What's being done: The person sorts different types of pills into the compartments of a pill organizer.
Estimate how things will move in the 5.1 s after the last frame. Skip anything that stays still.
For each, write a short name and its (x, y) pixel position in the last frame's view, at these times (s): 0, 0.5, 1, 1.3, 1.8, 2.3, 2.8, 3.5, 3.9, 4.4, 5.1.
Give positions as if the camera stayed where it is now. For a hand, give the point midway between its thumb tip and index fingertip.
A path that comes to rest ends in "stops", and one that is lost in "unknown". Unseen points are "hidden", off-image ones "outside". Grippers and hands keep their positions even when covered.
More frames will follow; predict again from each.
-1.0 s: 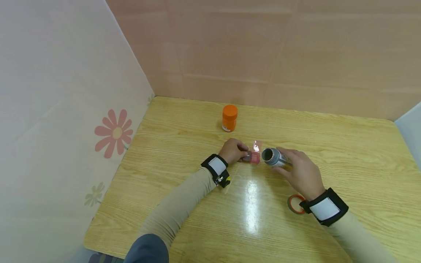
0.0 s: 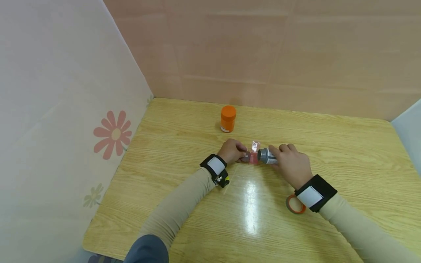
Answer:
gray pill bottle: (270, 156) (268, 156) (266, 156) (265, 156) (264, 156) (263, 155) (261, 155) (259, 155) (259, 156) (261, 156) (266, 158)

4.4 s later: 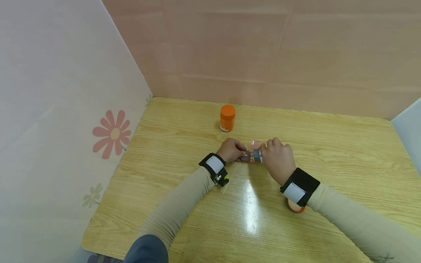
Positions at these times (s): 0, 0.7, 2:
gray pill bottle: (261, 156) (266, 157) (274, 160)
right hand: (273, 154) (276, 158) (277, 163)

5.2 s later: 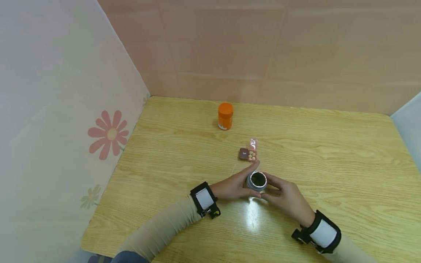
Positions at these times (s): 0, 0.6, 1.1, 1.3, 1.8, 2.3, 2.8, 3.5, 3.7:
gray bottle cap with orange inner rim: hidden (295, 201) (295, 201) (295, 201) (294, 198) (291, 188) (289, 184) (287, 180) (286, 179)

